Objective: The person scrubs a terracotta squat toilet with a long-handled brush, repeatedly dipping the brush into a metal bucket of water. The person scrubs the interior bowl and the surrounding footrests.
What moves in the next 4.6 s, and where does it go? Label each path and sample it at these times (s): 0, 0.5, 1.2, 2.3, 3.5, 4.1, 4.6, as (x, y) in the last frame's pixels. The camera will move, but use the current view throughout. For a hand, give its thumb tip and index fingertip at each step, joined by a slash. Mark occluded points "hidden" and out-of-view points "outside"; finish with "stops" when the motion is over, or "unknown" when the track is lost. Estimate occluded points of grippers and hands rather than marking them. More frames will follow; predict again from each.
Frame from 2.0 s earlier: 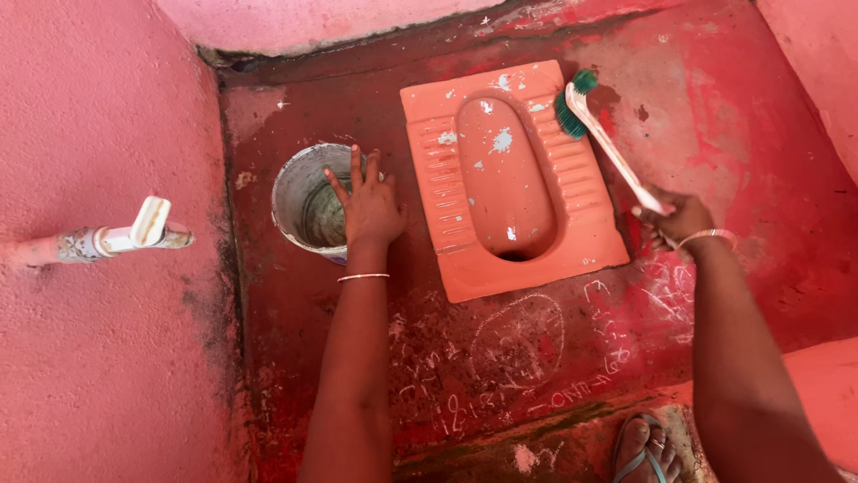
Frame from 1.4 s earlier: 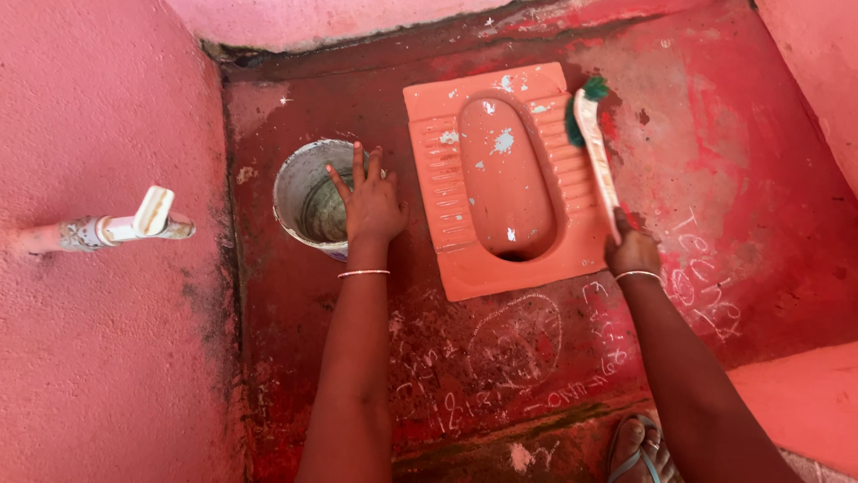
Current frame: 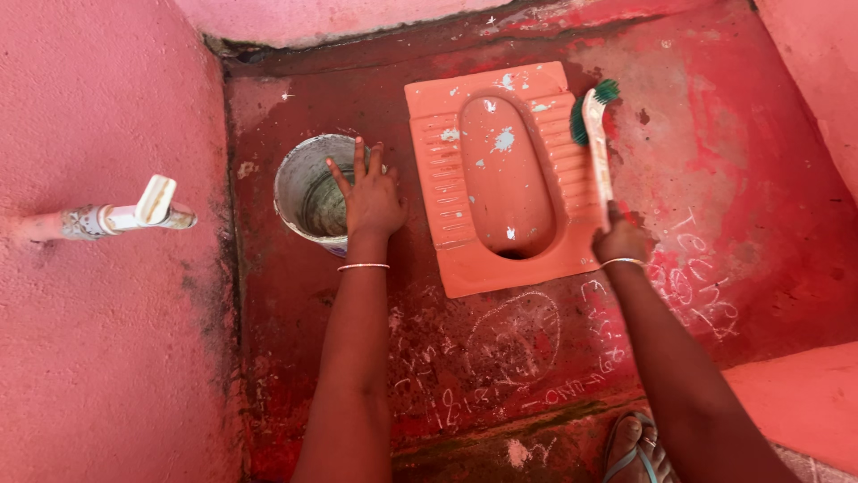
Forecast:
long-handled toilet brush with green bristles: (599, 156) (579, 165) (600, 184) (620, 197) (606, 195) (625, 194) (606, 190)
right hand: (602, 234)/(610, 205) (607, 238)/(606, 204) (645, 255)/(640, 220) (655, 282)/(657, 242) (635, 265)/(633, 228) (659, 256)/(652, 232) (635, 271)/(633, 248)

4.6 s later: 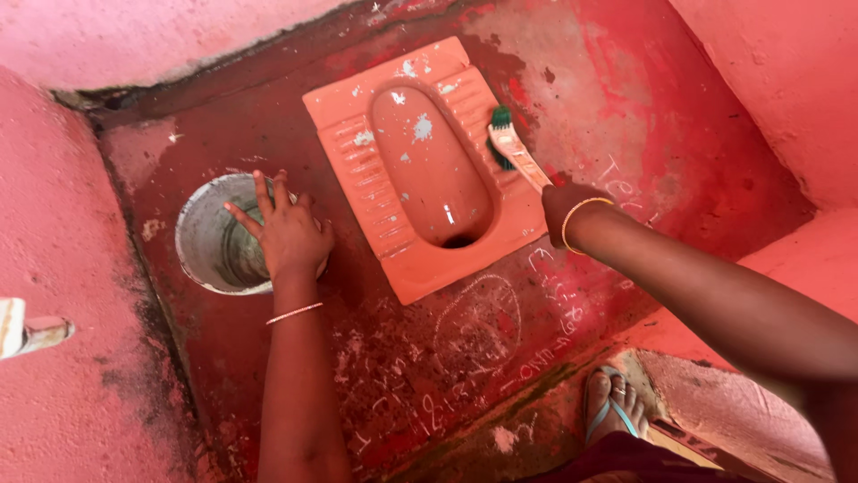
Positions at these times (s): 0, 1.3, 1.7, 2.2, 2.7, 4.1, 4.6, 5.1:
long-handled toilet brush with green bristles: (526, 164) (526, 175) (538, 169) (535, 202) (532, 212) (535, 205) (520, 176) (545, 162)
right hand: (570, 237)/(564, 214) (567, 251)/(563, 224) (584, 249)/(577, 230) (583, 273)/(573, 256) (563, 303)/(551, 278) (591, 265)/(577, 241) (565, 228)/(560, 205) (601, 214)/(588, 195)

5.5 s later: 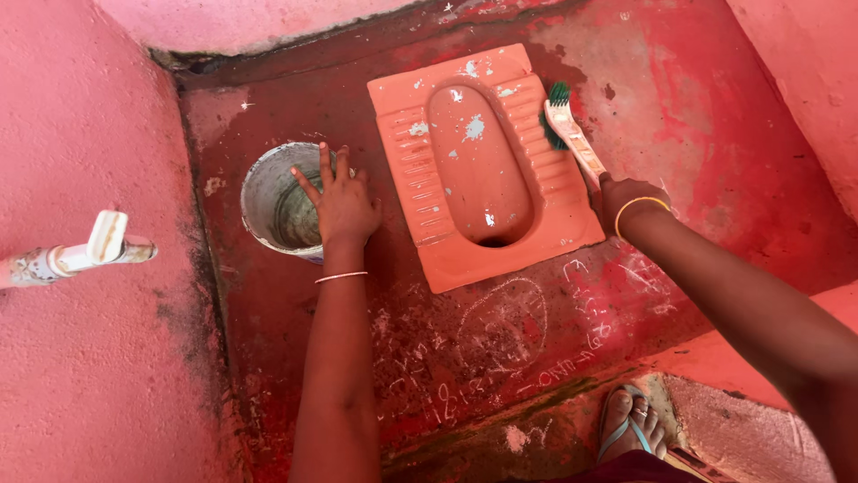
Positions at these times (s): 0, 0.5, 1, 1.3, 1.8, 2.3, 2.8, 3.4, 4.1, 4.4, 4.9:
long-handled toilet brush with green bristles: (579, 145) (568, 132) (568, 119) (589, 118) (562, 142) (541, 129) (558, 106) (421, 130) (478, 110) (431, 151) (427, 147)
right hand: (599, 201)/(608, 184) (597, 203)/(594, 159) (595, 200)/(593, 149) (641, 155)/(640, 139) (610, 196)/(606, 172) (600, 175)/(597, 154) (594, 170)/(600, 140) (482, 193)/(468, 160) (519, 166)/(515, 131) (484, 233)/(477, 182) (481, 211)/(471, 180)

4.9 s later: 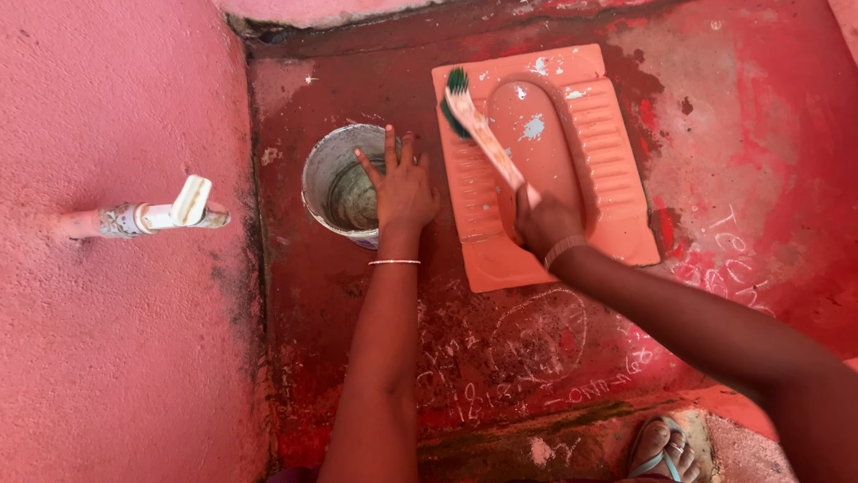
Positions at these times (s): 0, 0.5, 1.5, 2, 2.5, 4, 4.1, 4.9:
long-handled toilet brush with green bristles: (488, 144) (521, 228) (495, 192) (528, 228) (492, 160) (511, 246) (506, 266) (491, 149)
right hand: (534, 216)/(529, 183) (600, 316)/(568, 280) (538, 273)/(533, 239) (579, 298)/(567, 259) (532, 242)/(519, 206) (559, 333)/(543, 297) (556, 342)/(541, 309) (535, 219)/(520, 190)

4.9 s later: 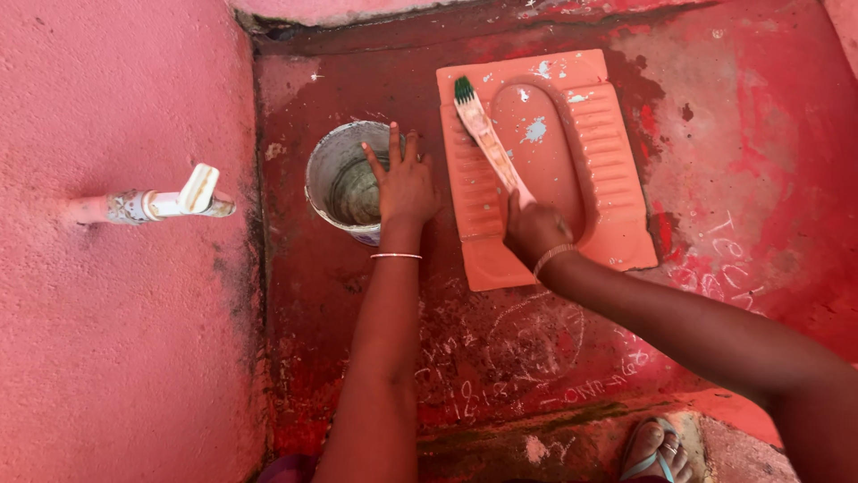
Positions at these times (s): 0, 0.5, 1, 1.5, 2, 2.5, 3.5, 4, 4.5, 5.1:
long-handled toilet brush with green bristles: (492, 149) (495, 265) (483, 151) (486, 204) (670, 116) (559, 101) (590, 102) (488, 115) (634, 103) (478, 125)
right hand: (534, 219)/(520, 190) (559, 354)/(535, 317) (532, 231)/(514, 203) (534, 283)/(520, 253) (653, 184)/(664, 149) (579, 178)/(583, 148) (584, 171)/(594, 136) (542, 178)/(526, 143) (648, 174)/(678, 143) (529, 203)/(524, 169)

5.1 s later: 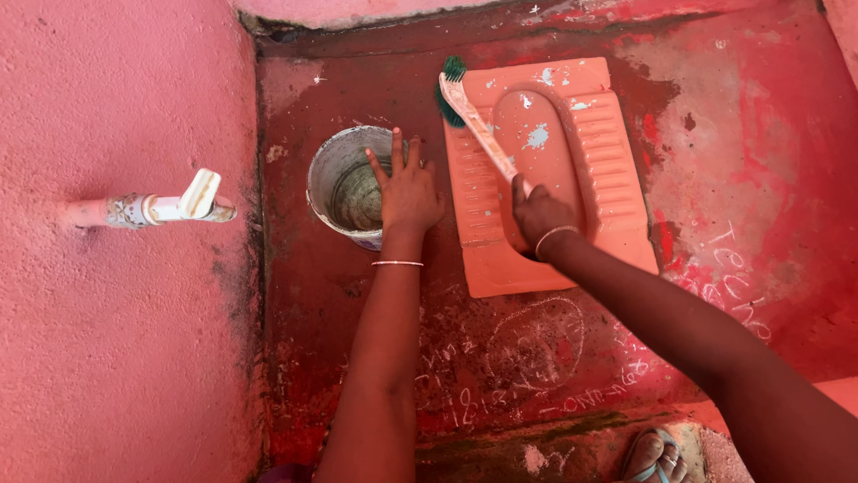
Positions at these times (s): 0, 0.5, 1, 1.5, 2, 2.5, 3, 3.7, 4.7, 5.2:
long-handled toilet brush with green bristles: (481, 131) (644, 112) (491, 122) (503, 191) (487, 128) (491, 210) (494, 117) (505, 201) (497, 198) (542, 113)
right hand: (531, 211)/(527, 176) (649, 189)/(670, 146) (527, 200)/(525, 164) (557, 274)/(544, 237) (511, 195)/(512, 169) (543, 299)/(528, 260) (520, 195)/(510, 158) (564, 279)/(543, 240) (548, 283)/(533, 246) (584, 185)/(563, 151)

